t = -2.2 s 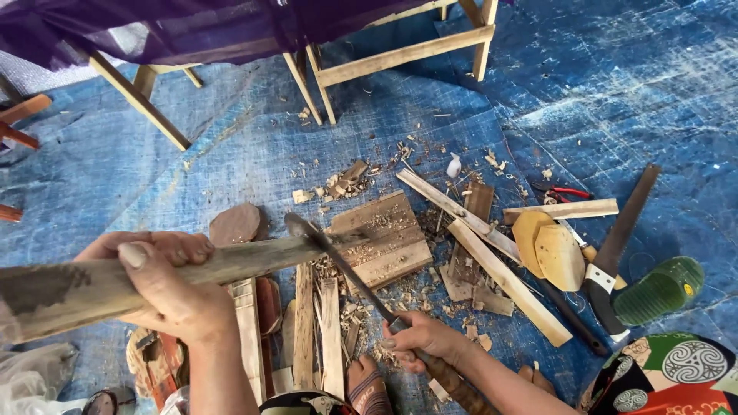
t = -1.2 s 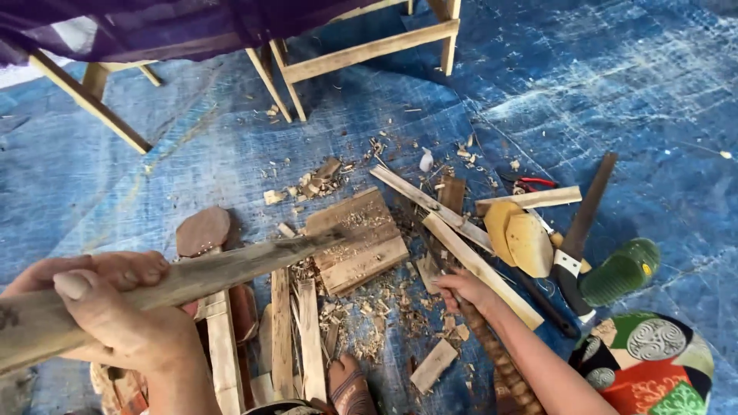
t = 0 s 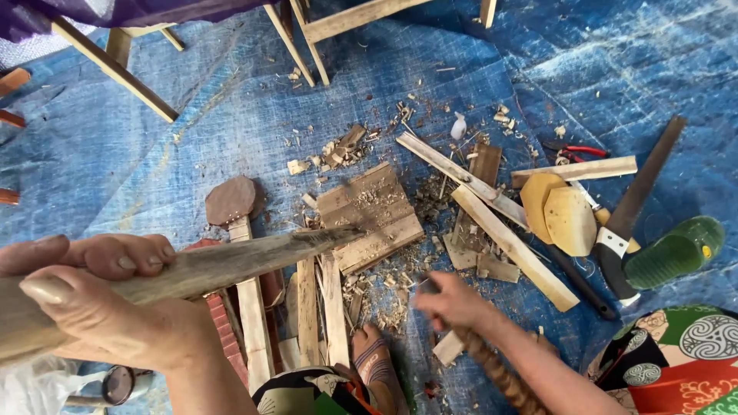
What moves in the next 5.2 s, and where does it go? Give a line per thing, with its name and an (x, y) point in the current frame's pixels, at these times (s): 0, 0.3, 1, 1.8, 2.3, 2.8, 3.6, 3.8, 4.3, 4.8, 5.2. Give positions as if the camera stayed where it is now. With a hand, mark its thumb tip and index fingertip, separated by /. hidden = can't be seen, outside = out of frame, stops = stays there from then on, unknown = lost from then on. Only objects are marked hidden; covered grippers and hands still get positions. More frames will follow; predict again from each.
long weathered wooden plank: (196, 272) (195, 266) (187, 268) (174, 266) (166, 266) (173, 267) (164, 270) (166, 276) (169, 276) (168, 279) (172, 271)
curved machete with wooden handle: (430, 290) (393, 317) (379, 331) (380, 323) (383, 333) (387, 323) (383, 332) (381, 319) (383, 322) (386, 315) (385, 308)
left hand: (47, 296)/(52, 251) (24, 289)/(46, 251) (15, 284)/(39, 251) outside/(23, 262) outside/(28, 258) outside/(22, 259) outside/(25, 256) outside/(28, 261) (5, 279)/(35, 260) (25, 281)/(49, 259) (17, 280)/(40, 258)
right hand: (413, 304)/(417, 300) (377, 342)/(383, 334) (365, 367)/(370, 353) (365, 352)/(373, 343) (373, 364)/(381, 352) (370, 349)/(381, 344) (366, 369)/(374, 351) (366, 345)/(375, 338) (362, 348)/(381, 344) (374, 340)/(380, 336) (375, 333)/(383, 327)

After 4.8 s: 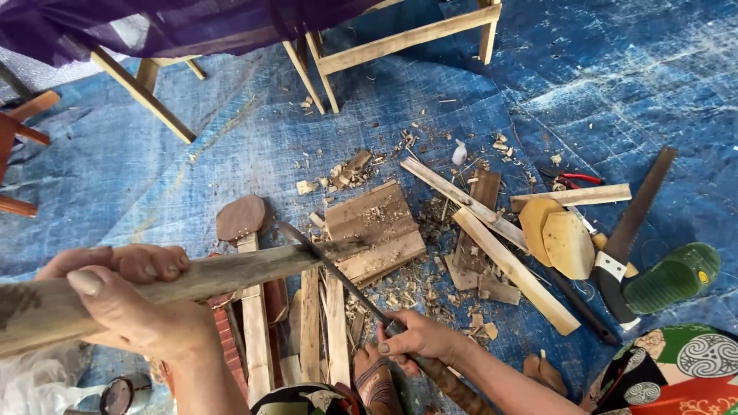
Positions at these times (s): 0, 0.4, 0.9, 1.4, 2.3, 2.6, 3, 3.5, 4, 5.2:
long weathered wooden plank: (196, 280) (201, 272) (196, 272) (202, 258) (184, 261) (191, 258) (188, 259) (180, 256) (183, 263) (204, 252)
curved machete with wooden handle: (392, 326) (392, 320) (388, 321) (390, 320) (390, 317) (390, 319) (393, 315) (393, 317) (409, 298) (485, 299)
left hand: (79, 275)/(95, 258) (75, 272)/(88, 257) (59, 273)/(83, 253) (146, 226)/(155, 221) (95, 237)/(124, 233) (96, 229)/(125, 233) (103, 232)/(121, 229) (96, 229)/(116, 225) (118, 239)/(132, 232) (49, 287)/(93, 250)
right hand: (380, 350)/(387, 347) (382, 343)/(390, 338) (380, 343)/(385, 340) (379, 350)/(386, 342) (381, 344)/(384, 339) (378, 346)/(384, 342) (384, 341)/(389, 333) (381, 344)/(386, 335) (393, 321)/(398, 314) (467, 281)/(477, 229)

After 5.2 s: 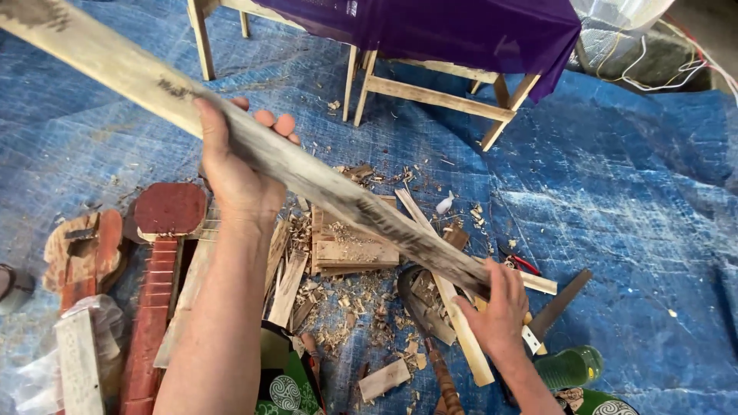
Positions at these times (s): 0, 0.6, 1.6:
long weathered wooden plank: (288, 165) (327, 150) (243, 252)
left hand: (196, 107)/(239, 102) (277, 102)/(311, 104) (156, 343)/(164, 318)
right hand: (455, 303)/(486, 261) (576, 320)/(593, 293) (613, 383)/(611, 378)

